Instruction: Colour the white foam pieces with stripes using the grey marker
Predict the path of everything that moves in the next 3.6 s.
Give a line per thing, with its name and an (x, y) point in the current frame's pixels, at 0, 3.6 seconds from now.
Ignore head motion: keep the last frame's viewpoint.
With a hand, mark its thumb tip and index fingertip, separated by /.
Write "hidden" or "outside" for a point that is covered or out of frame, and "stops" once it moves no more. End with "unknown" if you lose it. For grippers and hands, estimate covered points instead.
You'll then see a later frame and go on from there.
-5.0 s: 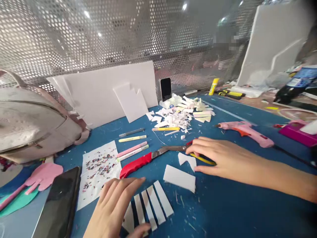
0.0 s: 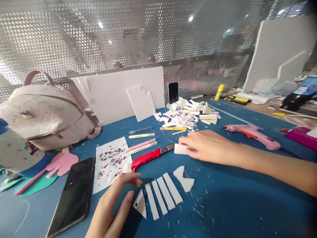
white foam fish-tail piece: (184, 179) (176, 172)
white rectangular foam piece: (182, 149) (155, 118)
right hand: (190, 147)/(186, 149) (195, 188)/(178, 190)

